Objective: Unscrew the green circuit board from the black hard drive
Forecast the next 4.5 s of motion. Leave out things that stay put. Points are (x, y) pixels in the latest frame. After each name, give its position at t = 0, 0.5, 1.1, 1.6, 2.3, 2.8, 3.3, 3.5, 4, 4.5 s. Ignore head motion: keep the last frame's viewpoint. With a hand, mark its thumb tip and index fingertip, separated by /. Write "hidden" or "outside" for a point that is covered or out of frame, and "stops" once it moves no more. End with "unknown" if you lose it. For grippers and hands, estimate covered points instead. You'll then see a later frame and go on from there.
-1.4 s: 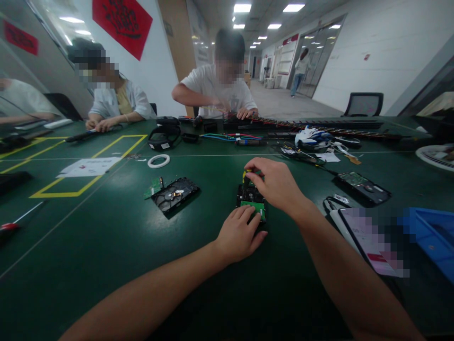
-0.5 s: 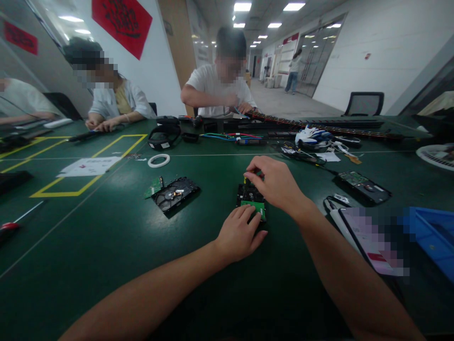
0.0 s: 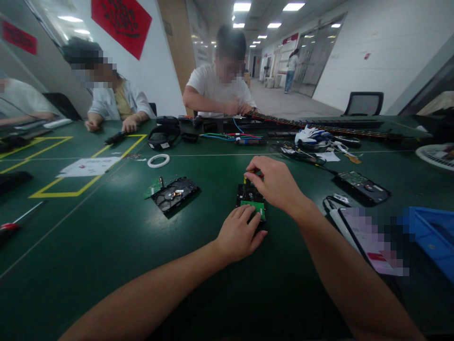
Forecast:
right hand: (249, 173)/(250, 175) (250, 173)/(247, 173) (245, 174)/(246, 175) (250, 172)/(246, 171) (248, 173)/(245, 173) (247, 173)/(247, 174) (250, 173)/(243, 170) stops

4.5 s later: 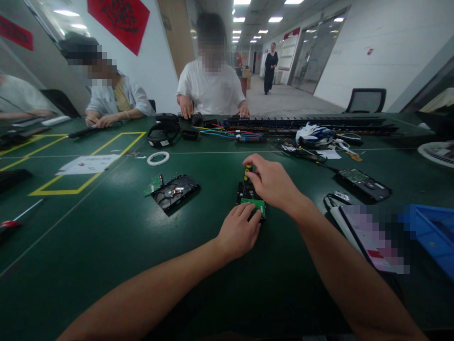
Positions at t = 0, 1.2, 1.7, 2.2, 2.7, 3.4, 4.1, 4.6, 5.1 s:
right hand: (251, 172)/(243, 167) (242, 178)/(239, 165) (244, 177)/(243, 168) (244, 175)/(248, 168) (243, 172)/(241, 169) (249, 170)/(245, 168) stops

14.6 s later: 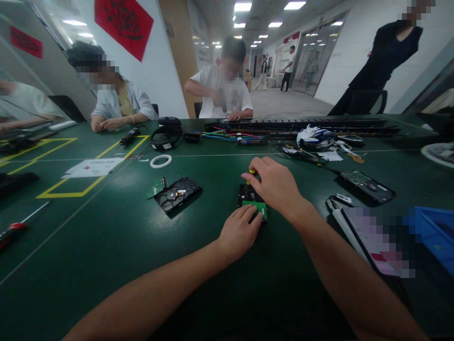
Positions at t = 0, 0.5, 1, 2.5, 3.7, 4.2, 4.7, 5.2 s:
right hand: (245, 173)/(251, 172) (252, 174)/(245, 170) (248, 175)/(244, 169) (245, 175)/(248, 173) (247, 175)/(249, 173) (250, 175)/(244, 174) (245, 176)/(250, 174) (250, 175)/(242, 171)

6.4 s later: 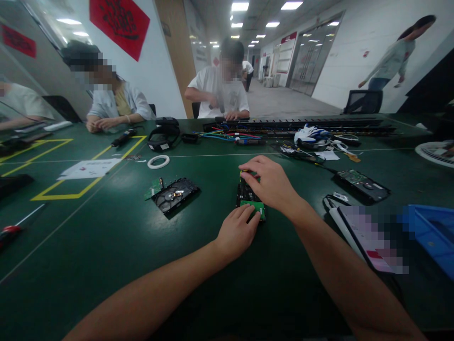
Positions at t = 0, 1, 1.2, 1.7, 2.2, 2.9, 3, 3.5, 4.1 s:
right hand: (245, 172)/(239, 170) (245, 174)/(239, 170) (248, 174)/(239, 173) (251, 172)/(240, 170) (240, 176)/(251, 177) (246, 174)/(238, 176) (248, 175)/(238, 173) (245, 175)/(248, 175) (247, 176)/(239, 172)

